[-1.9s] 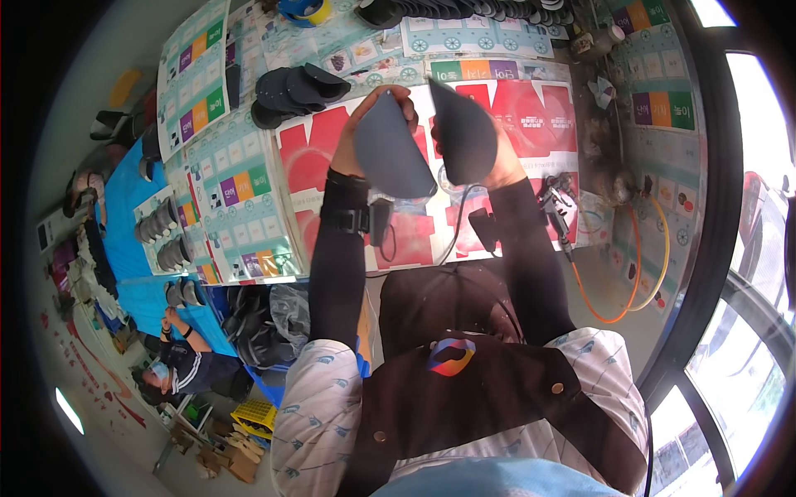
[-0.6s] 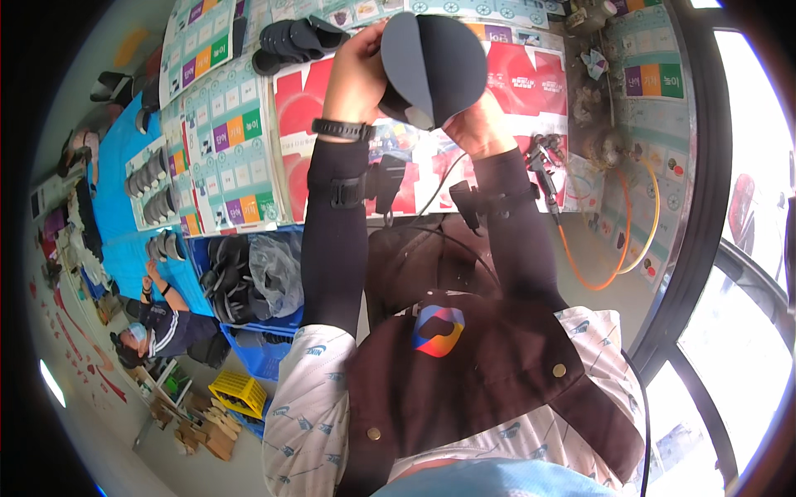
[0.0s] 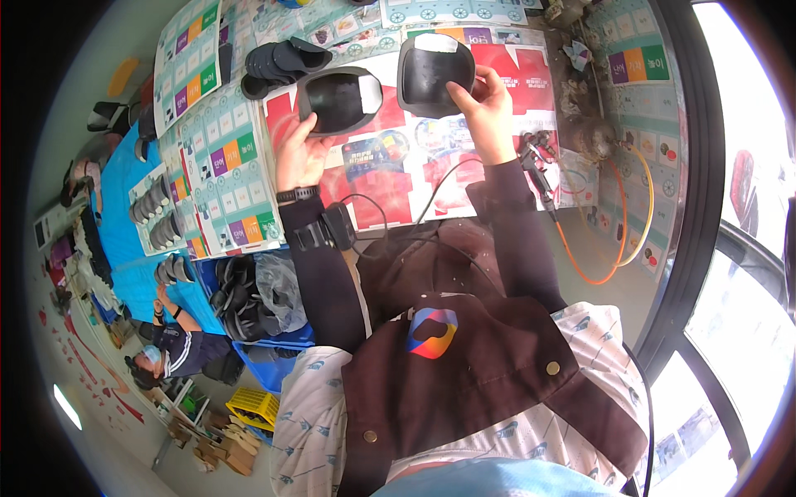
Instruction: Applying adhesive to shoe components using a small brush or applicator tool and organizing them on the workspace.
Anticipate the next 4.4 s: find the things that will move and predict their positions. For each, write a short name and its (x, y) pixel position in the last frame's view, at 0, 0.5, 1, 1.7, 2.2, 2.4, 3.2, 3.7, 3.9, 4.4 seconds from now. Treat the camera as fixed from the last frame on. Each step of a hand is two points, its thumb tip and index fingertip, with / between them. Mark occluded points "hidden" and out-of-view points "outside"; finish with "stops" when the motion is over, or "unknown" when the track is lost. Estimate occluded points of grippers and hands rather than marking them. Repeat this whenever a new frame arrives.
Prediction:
black curved shoe piece with white label: (340, 101) (346, 92) (337, 98) (308, 108) (331, 81) (345, 48) (351, 42) stops
black curved shoe piece with white label: (437, 76) (435, 78) (427, 88) (434, 90) (405, 66) (403, 30) (395, 21) stops
black curved shoe piece with white label: hidden hidden hidden hidden hidden hidden outside outside (284, 25) (278, 34)
left hand: (311, 117)/(316, 106) (336, 113)/(328, 90) (324, 127)/(314, 98) (304, 136)/(297, 108) (317, 81)/(312, 74) (327, 47)/(322, 40) (326, 46)/(323, 37) (248, 11)/(266, 4) (243, 35)/(256, 28) (244, 45)/(250, 33)
right hand: (450, 86)/(462, 71) (449, 93)/(464, 72) (440, 109)/(455, 80) (447, 109)/(460, 83) (421, 68)/(435, 58) (413, 31)/(427, 24) outside (275, 12)/outside outside (308, 12)/(311, 6)

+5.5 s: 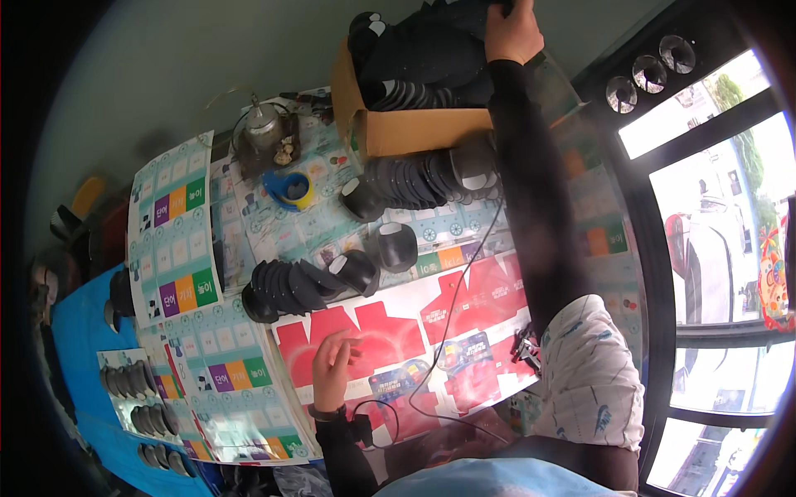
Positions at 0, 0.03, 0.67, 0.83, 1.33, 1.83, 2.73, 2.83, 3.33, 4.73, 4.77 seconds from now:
black curved shoe piece with white label: (396, 246) (396, 246) (396, 246) (396, 246) (394, 248) (535, 386) (387, 488) (398, 465) (441, 424) (377, 467) (377, 468)
left hand: (347, 344)/(350, 333) (347, 343)/(351, 333) (369, 347)/(373, 336) (365, 342)/(368, 332) (326, 337)/(324, 335) (389, 487)/(370, 467) (384, 494)/(381, 484) (385, 472)/(381, 463) (435, 423)/(425, 417) (369, 476)/(360, 469) (369, 477)/(359, 470)
right hand: (501, 6)/(517, 6) (497, 2)/(513, 0) (431, 41)/(420, 13) (416, 25)/outside (408, 241)/(424, 236) (551, 379)/(558, 377) (633, 470)/(631, 463) (585, 457)/(584, 449) (499, 403)/(490, 388) outside outside

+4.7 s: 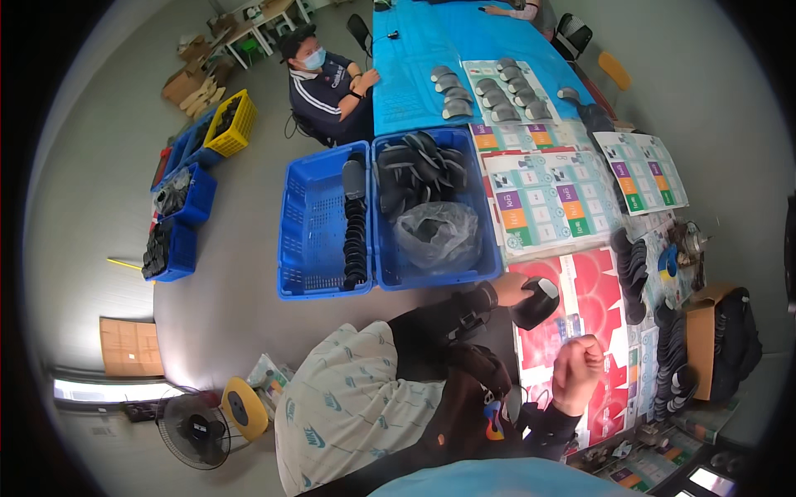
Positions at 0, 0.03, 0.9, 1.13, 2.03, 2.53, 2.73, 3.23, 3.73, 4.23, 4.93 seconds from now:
black curved shoe piece with white label: (536, 303) (535, 303) (538, 342) (530, 325) (568, 359) (566, 349) (570, 365) (578, 379) stops
adhesive spray gun with hoses: (562, 440) (562, 440) (562, 440) (562, 440) (562, 440) (566, 427) (567, 438) (579, 419) (585, 402) (588, 397) (583, 404)
left hand: (533, 294)/(529, 287) (532, 294)/(528, 287) (528, 336)/(532, 332) (521, 316)/(519, 312) (562, 351)/(559, 341) (554, 338)/(552, 332) (560, 351)/(558, 342) (567, 370)/(567, 359) (570, 358)/(566, 357) (570, 363)/(567, 359) (572, 367)/(568, 361)
right hand: (571, 343)/(579, 322) (564, 339)/(579, 320) (548, 396)/(552, 395) (556, 445)/(558, 450) (537, 447)/(541, 444) (551, 428)/(570, 430) (549, 439)/(564, 442) (566, 425)/(568, 419) (578, 406)/(575, 401) (582, 400)/(578, 397) (580, 405)/(574, 404)

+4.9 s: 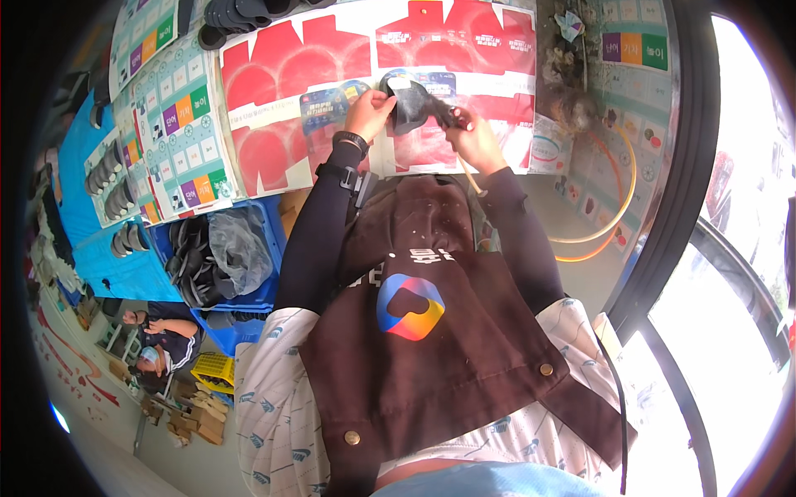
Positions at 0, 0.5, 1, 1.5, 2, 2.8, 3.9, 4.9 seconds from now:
black curved shoe piece with white label: (405, 103) (405, 106) (409, 105) (409, 106) (403, 106) (409, 105) (409, 105) (194, 109)
adhesive spray gun with hoses: (444, 114) (443, 125) (452, 129) (458, 121) (450, 120) (449, 98) (450, 116) (475, 117)
left hand: (392, 101)/(385, 99) (381, 97)/(381, 100) (387, 98)/(383, 100) (398, 99)/(384, 97) (389, 104)/(373, 98) (302, 123)/(303, 122) (350, 103)/(346, 105) (188, 127)/(195, 118)
right hand: (445, 118)/(446, 116) (442, 124)/(441, 124) (454, 130)/(449, 128) (462, 120)/(461, 117) (448, 134)/(441, 121) (444, 118)/(438, 117) (449, 129)/(442, 123) (489, 130)/(479, 110)

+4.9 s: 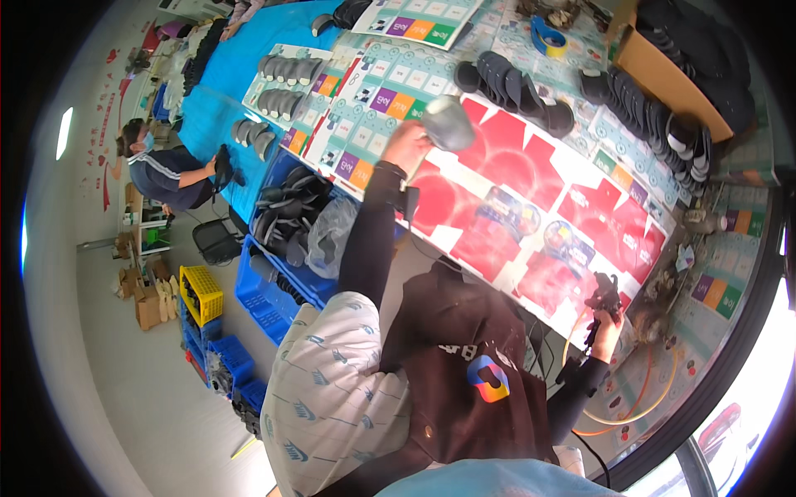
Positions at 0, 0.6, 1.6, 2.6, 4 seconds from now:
black curved shoe piece with white label: (449, 124) (389, 56) stops
black curved shoe piece with white label: (468, 77) (468, 77) (479, 79) (456, 244) (547, 261)
adhesive spray gun with hoses: (604, 298) (584, 281) (582, 299) (577, 316) (573, 285)
left hand: (423, 126)/(431, 126) (378, 64)/(378, 62) (470, 74)/(459, 74) (445, 241)/(448, 234) (535, 245)/(532, 242)
right hand: (600, 312)/(602, 294) (580, 297)/(582, 282) (572, 320)/(583, 295) (571, 335)/(577, 319) (574, 287)/(572, 286)

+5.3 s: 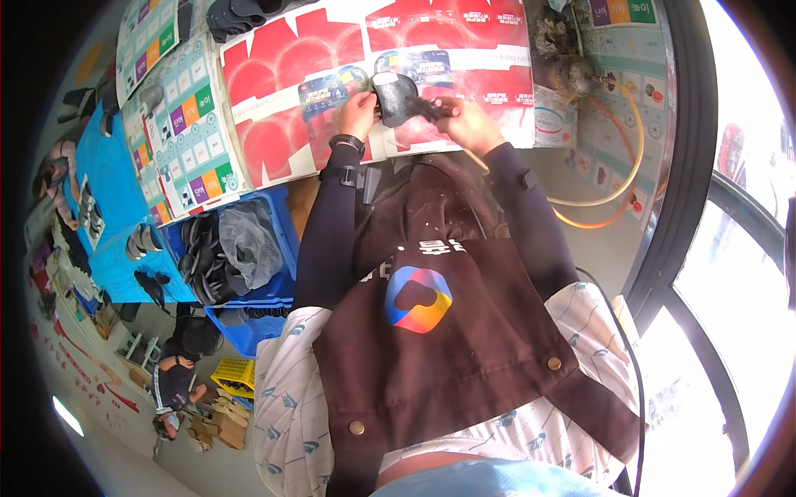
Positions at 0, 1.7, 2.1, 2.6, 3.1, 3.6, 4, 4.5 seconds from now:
black curved shoe piece with white label: (394, 99) (389, 98) (383, 99) (383, 99) (383, 99) (377, 100) (177, 136) (155, 128)
adhesive spray gun with hoses: (433, 111) (419, 90) (411, 93) (409, 105) (410, 113) (458, 85) (454, 78) (411, 70)
left hand: (373, 94)/(374, 93) (359, 96)/(358, 97) (343, 104)/(346, 101) (321, 109)/(322, 105) (350, 104)/(350, 106) (358, 101)/(356, 105) (177, 147)/(179, 142) (150, 148)/(151, 151)
right hand: (441, 108)/(433, 101) (425, 100)/(418, 95) (419, 105)/(414, 100) (417, 113)/(414, 110) (420, 119)/(414, 111) (461, 101)/(454, 86) (466, 94)/(452, 82) (415, 88)/(403, 73)

